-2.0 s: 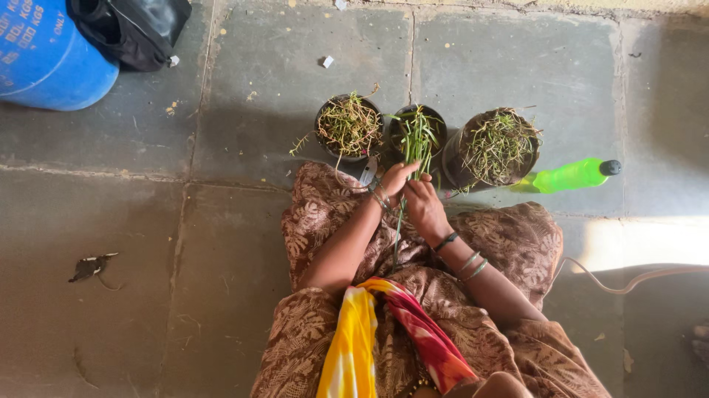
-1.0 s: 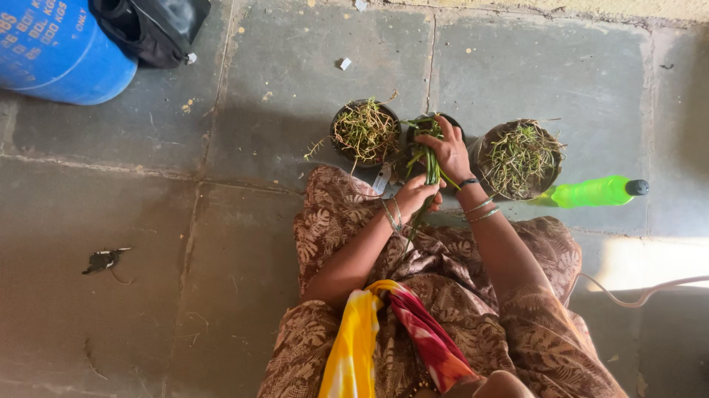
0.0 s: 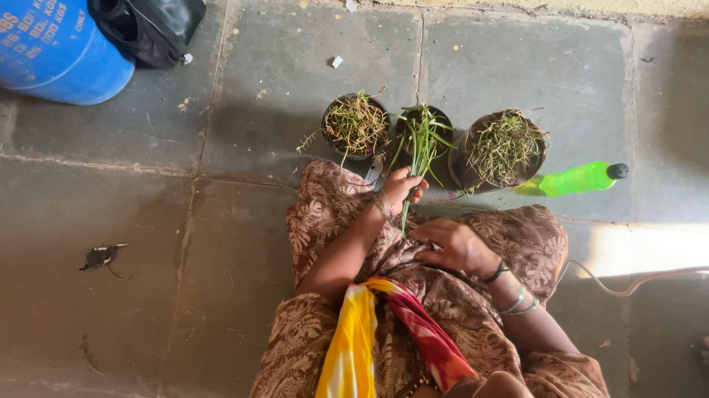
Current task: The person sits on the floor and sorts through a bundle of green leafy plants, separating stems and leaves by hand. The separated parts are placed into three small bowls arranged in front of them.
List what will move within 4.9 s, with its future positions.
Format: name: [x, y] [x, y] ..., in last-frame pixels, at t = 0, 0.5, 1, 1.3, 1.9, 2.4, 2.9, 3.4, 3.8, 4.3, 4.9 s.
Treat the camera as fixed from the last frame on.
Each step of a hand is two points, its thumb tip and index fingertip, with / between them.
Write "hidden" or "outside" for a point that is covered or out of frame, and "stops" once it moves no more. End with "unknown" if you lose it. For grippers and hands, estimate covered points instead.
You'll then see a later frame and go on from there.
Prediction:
left hand: [419, 177]/[421, 172] [422, 186]/[425, 182] [419, 195]/[412, 192] [405, 158]/[411, 166] [416, 160]/[420, 166] [419, 158]/[419, 164] [405, 146]/[424, 156] [419, 164]/[420, 169] [422, 164]/[422, 166] [422, 164]/[423, 166] [416, 154]/[423, 164]
right hand: [421, 250]/[415, 233] [422, 143]/[420, 112] [421, 144]/[414, 136] [431, 143]/[424, 134] [407, 224]/[398, 210] [425, 115]/[433, 92] [416, 158]/[416, 152] [421, 198]/[418, 193] [439, 133]/[430, 122] [441, 135]/[435, 125] [427, 163]/[425, 153]

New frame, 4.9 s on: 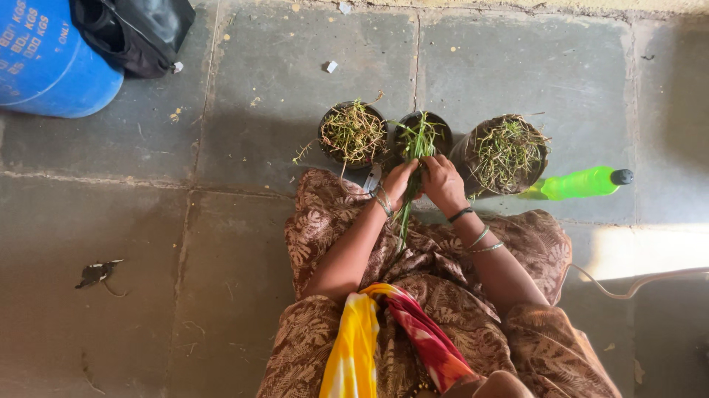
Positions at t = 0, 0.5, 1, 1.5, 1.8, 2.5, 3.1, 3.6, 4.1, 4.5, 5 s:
left hand: [413, 159]/[422, 169] [418, 169]/[418, 177] [420, 169]/[420, 173] [412, 168]/[420, 169] [418, 168]/[420, 173] [417, 166]/[419, 171] [416, 170]/[417, 173] [421, 172]/[421, 173] [433, 190]/[436, 170] [402, 155]/[413, 161] [412, 168]/[414, 170]
right hand: [425, 170]/[423, 159] [409, 213]/[407, 207] [414, 122]/[418, 99] [421, 163]/[418, 150] [410, 199]/[406, 189] [413, 146]/[423, 125] [407, 211]/[402, 199] [403, 131]/[418, 99] [418, 147]/[425, 114] [417, 167]/[412, 154] [442, 188]/[443, 171]

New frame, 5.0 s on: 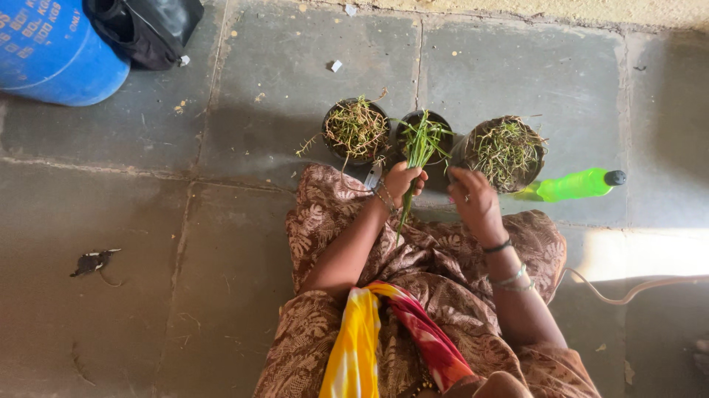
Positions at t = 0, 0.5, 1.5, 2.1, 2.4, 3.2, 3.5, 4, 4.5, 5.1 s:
bunch of long green leaves: [419, 156] [424, 154] [437, 127] [421, 116] [423, 114] [440, 121] [433, 127] [416, 161] stops
left hand: [420, 169]/[422, 171] [431, 173]/[433, 165] [440, 118]/[438, 115] [432, 113]/[434, 111] [435, 112]/[439, 103] [454, 127]/[455, 108] [384, 146]/[392, 152] [404, 151]/[422, 165] [422, 167]/[424, 171] [418, 160]/[427, 168]
right hand: [452, 188]/[453, 172] [414, 149]/[427, 108] [428, 121]/[428, 108] [442, 129]/[443, 120] [446, 109]/[445, 101] [415, 117]/[417, 113] [422, 120]/[424, 116] [409, 202]/[407, 193] [447, 157]/[442, 152] [436, 158]/[435, 157]

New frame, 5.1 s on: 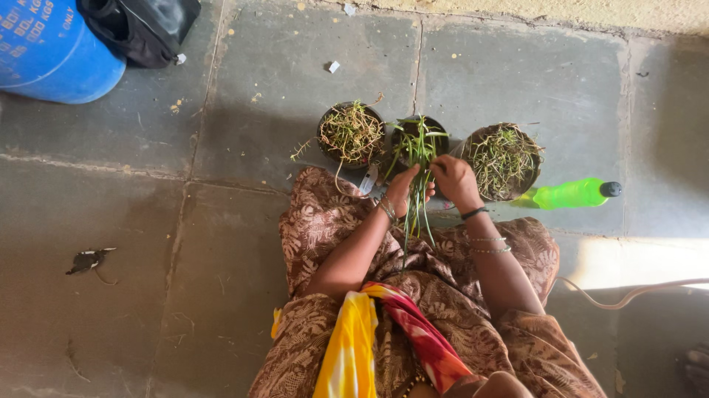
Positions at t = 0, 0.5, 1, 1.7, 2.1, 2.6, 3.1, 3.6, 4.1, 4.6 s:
left hand: [417, 166]/[426, 174] [419, 177]/[425, 179] [424, 177]/[425, 182] [423, 173]/[420, 175] [423, 174]/[430, 177] [430, 178]/[431, 181] [407, 149]/[421, 157] [422, 165]/[424, 171] [424, 168]/[423, 175] [419, 157]/[427, 165]
right hand: [434, 166]/[434, 164] [429, 187]/[426, 185] [436, 129]/[433, 122] [418, 198]/[421, 199] [408, 112]/[422, 93] [406, 151]/[412, 115] [422, 157]/[422, 137] [410, 212]/[406, 203] [425, 136]/[422, 124] [427, 164]/[424, 156]

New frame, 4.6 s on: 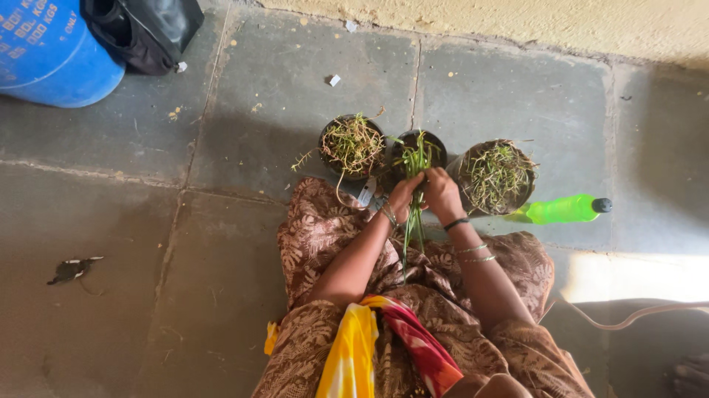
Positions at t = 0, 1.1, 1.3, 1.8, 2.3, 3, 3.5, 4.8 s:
left hand: [420, 174]/[427, 181] [427, 185]/[428, 188] [431, 186]/[433, 187] [407, 173]/[418, 182] [425, 183]/[427, 186] [415, 178]/[423, 179] [420, 186]/[420, 193] [422, 187]/[425, 191]
right hand: [428, 180]/[426, 173] [395, 164]/[401, 148] [404, 176]/[410, 148] [426, 177]/[428, 158] [413, 245]/[407, 231] [425, 170]/[425, 162] [415, 225]/[415, 222] [418, 144]/[428, 128]

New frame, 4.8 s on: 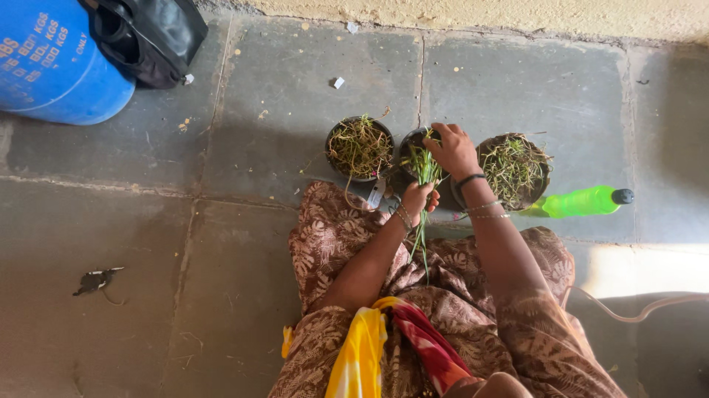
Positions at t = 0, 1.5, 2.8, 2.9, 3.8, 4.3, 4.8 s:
right hand: [425, 140]/[434, 123] [432, 214]/[431, 210] [426, 218]/[420, 212] [437, 203]/[429, 198] [431, 208]/[427, 202] [403, 149]/[423, 126] [431, 167]/[432, 142]

